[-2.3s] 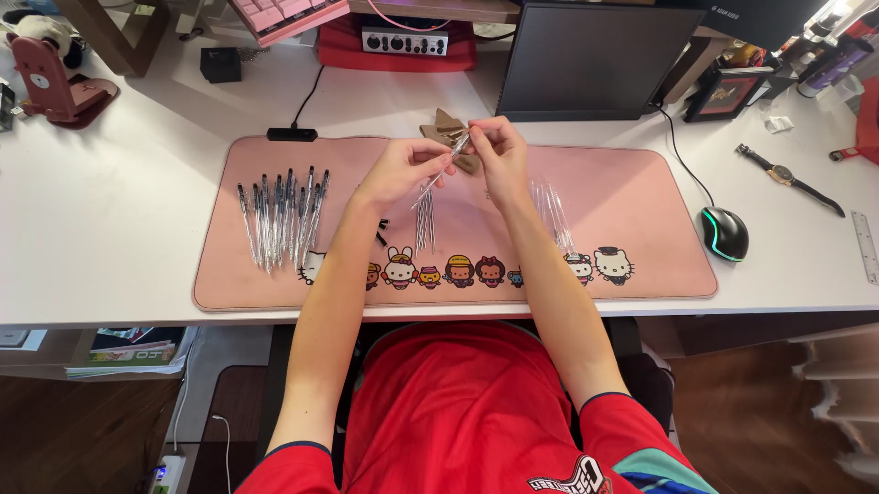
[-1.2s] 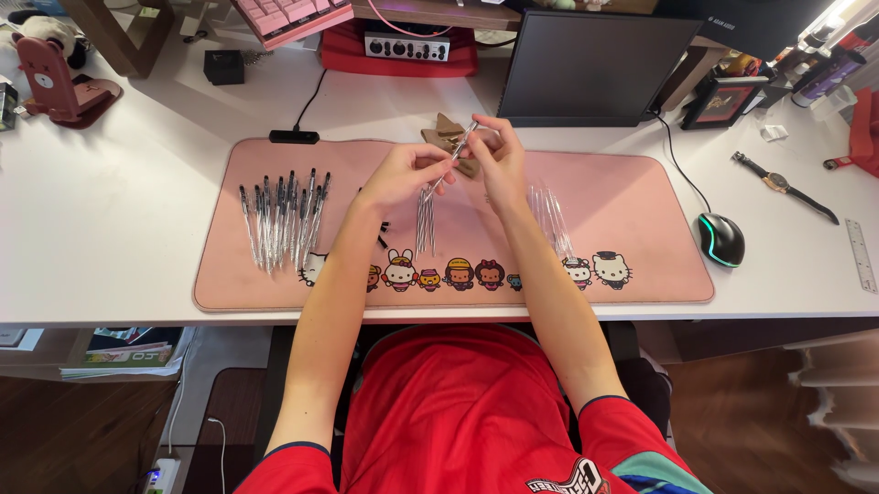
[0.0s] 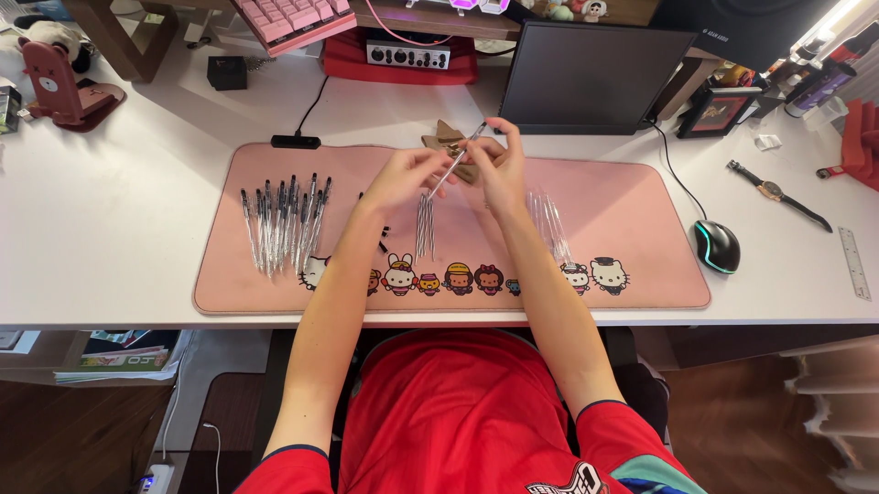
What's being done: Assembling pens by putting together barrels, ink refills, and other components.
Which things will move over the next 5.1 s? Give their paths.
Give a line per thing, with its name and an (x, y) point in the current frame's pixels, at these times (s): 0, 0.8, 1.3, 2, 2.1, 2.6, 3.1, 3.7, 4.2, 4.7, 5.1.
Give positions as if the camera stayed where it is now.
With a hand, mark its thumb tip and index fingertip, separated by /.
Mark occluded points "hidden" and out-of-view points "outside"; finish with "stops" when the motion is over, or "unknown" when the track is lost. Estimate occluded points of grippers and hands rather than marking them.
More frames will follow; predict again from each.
clear pen with black tip: (457, 161) (467, 147) (424, 143) (429, 148) (430, 147) (435, 150) (435, 146) (440, 150) (433, 156) (463, 152) (462, 151)
left hand: (447, 155)/(456, 164) (413, 122)/(446, 150) (424, 129)/(428, 127) (416, 127)/(430, 129) (414, 126)/(428, 127) (421, 129)/(435, 131) (431, 138)/(439, 136) (437, 141)/(443, 137) (432, 141)/(447, 127) (448, 154)/(453, 154) (443, 147)/(445, 154)
right hand: (471, 144)/(488, 120) (489, 135)/(506, 118) (448, 157)/(454, 149) (467, 159)/(441, 143) (477, 152)/(445, 143) (485, 145)/(447, 148) (481, 153)/(446, 140) (499, 143)/(451, 149) (496, 134)/(460, 125) (497, 132)/(484, 131) (498, 129)/(488, 133)

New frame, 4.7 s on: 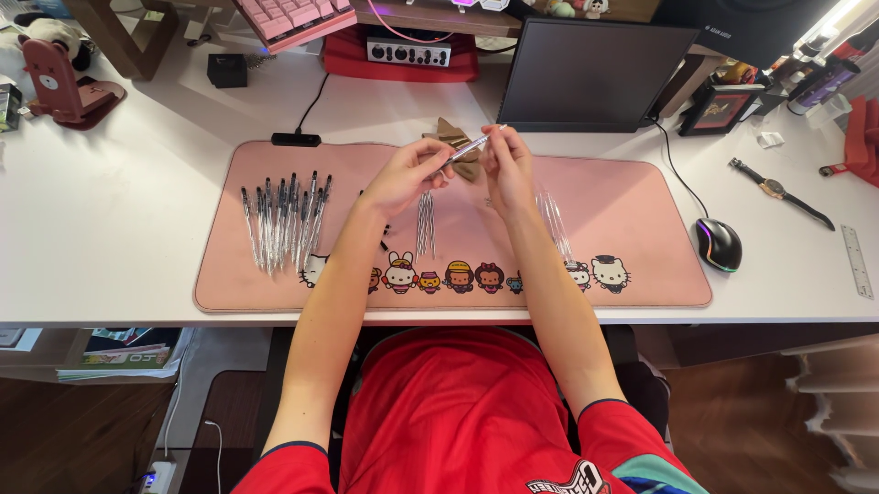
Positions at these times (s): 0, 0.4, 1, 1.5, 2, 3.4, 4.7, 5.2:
clear pen with black tip: (464, 150) (463, 148) (464, 147) (431, 122) (411, 121) hidden (282, 198) (282, 198)
brown card holding metal clips: (456, 148) (456, 148) (456, 148) (456, 148) (456, 148) (456, 148) (452, 129) (452, 135)
clear pen barrel: hidden hidden hidden hidden hidden (558, 227) (435, 108) (454, 109)
left hand: (448, 151)/(454, 151) (444, 144)/(446, 152) (451, 144)/(446, 152) (417, 117)/(418, 104) (414, 126)/(414, 116) (326, 150)/(314, 147) (428, 126)/(428, 134) (448, 138)/(442, 137)
right hand: (498, 129)/(485, 128) (499, 127)/(489, 130) (507, 124)/(495, 133) (459, 147)/(456, 147) (434, 211)/(435, 188) (565, 221)/(577, 221) (469, 111)/(468, 109) (451, 124)/(447, 131)

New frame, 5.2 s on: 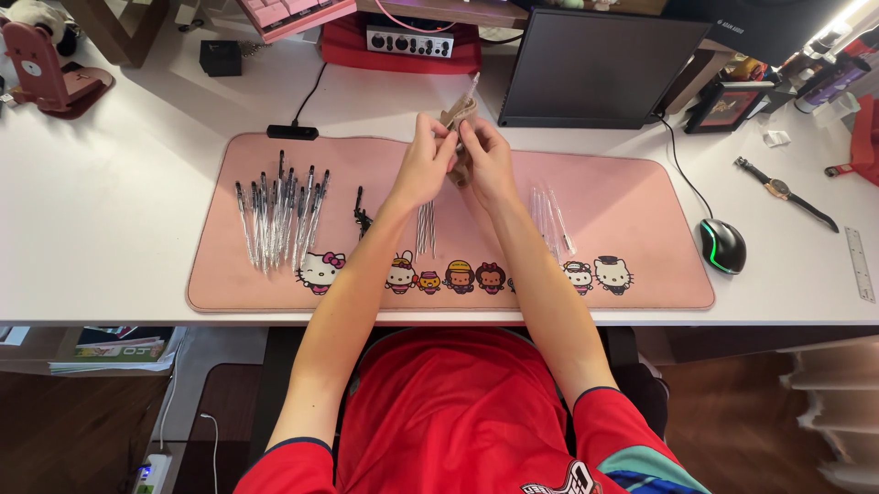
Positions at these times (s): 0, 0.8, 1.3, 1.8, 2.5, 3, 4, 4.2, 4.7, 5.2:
clear pen barrel: (460, 106) (484, 112) (487, 119) (480, 125) (465, 138) (462, 133) (439, 124) (439, 119) (447, 119) (436, 110)
left hand: (453, 136)/(447, 135) (466, 146)/(454, 136) (461, 142)/(451, 139) (459, 140)/(448, 140) (463, 150)/(453, 143) (460, 145)/(449, 148) (441, 131)/(437, 125) (432, 117)/(428, 111) (446, 124)/(443, 112) (433, 107)/(437, 99)
right hand: (456, 122)/(452, 129) (471, 121)/(467, 136) (466, 123)/(467, 127) (476, 113)/(470, 117) (497, 109)/(480, 119) (498, 112)/(484, 114) (493, 108)/(484, 114) (487, 107)/(479, 117) (494, 105)/(485, 122) (479, 114)/(474, 115)

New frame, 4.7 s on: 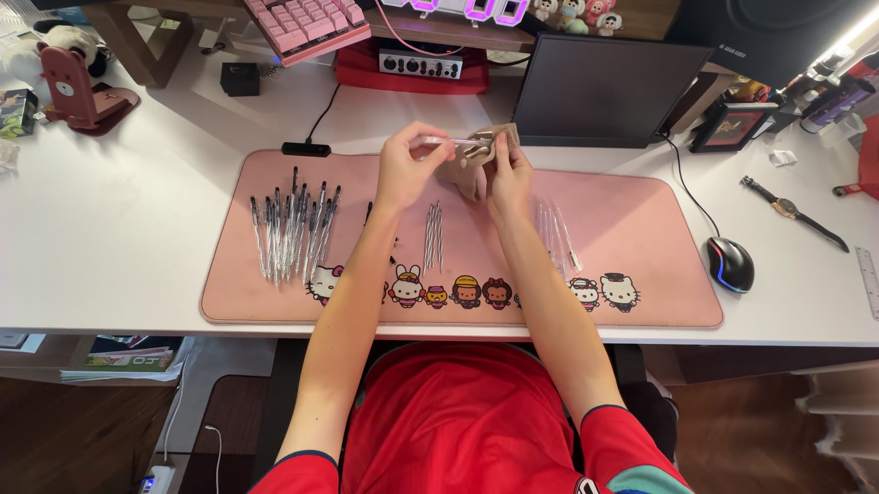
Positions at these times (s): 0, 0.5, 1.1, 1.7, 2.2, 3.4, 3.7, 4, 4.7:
clear pen barrel: (453, 141) (443, 132) (462, 153) stops
left hand: (452, 146)/(449, 134) (440, 129)/(444, 121) (464, 153)/(458, 151) (465, 157)/(464, 176) (463, 155)/(458, 165) (463, 160)/(453, 166) (463, 159)/(451, 167) (465, 156)/(447, 166) (466, 156)/(457, 169)
right hand: (499, 127)/(490, 144) (485, 136)/(480, 136) (484, 138)/(475, 144) (490, 140)/(483, 151) (498, 134)/(483, 137) (498, 136)/(493, 145) (501, 141)/(497, 150) (500, 140)/(497, 147) (482, 141)/(475, 154)

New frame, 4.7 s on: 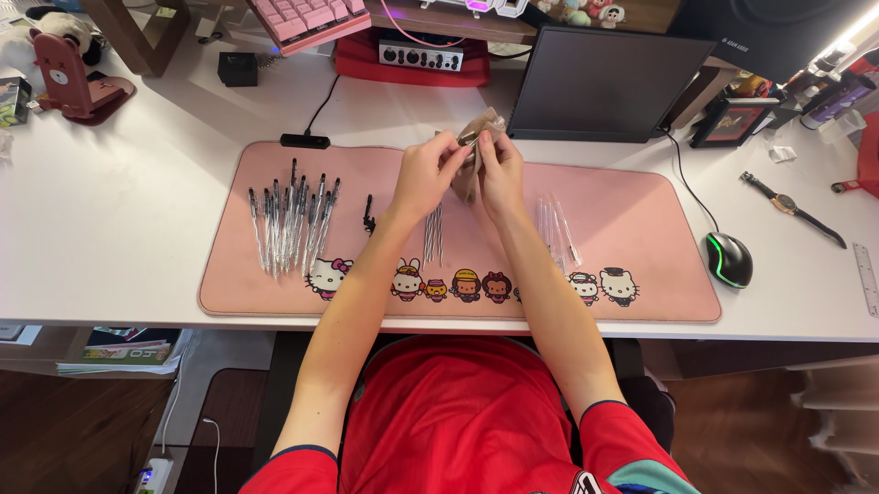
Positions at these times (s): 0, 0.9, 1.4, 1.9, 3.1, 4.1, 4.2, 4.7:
right hand: (484, 133)/(477, 146) (486, 130)/(478, 137) (500, 128)/(491, 135) (491, 128)/(487, 130) (493, 128)/(485, 131) (488, 130)/(485, 128) (497, 126)/(490, 126) (508, 126)/(504, 130)

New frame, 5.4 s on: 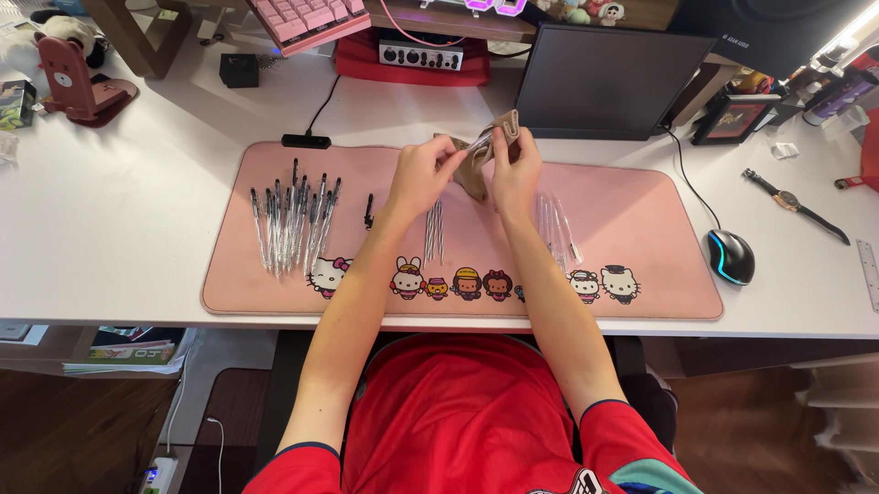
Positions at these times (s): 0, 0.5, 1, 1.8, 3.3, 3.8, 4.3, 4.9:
brown card holding metal clips: (482, 154) (482, 154) (477, 150) (475, 148) (472, 152) (470, 154) (467, 148) (462, 149)
clear pen barrel: (472, 147) (472, 146) (469, 145) (466, 141) (470, 137) (462, 124) (417, 96) (416, 89)
left hand: (463, 154)/(455, 164) (463, 154)/(457, 162) (467, 152)/(468, 163) (472, 152)/(466, 156) (469, 148)/(460, 145) (453, 132)/(449, 132) (408, 104)/(421, 100) (410, 105)/(420, 102)
right hand: (500, 130)/(499, 145) (501, 129)/(499, 145) (496, 128)/(491, 124) (485, 132)/(476, 139) (474, 132)/(469, 148) (469, 127)/(471, 144) (480, 112)/(477, 117) (515, 192)/(509, 200)

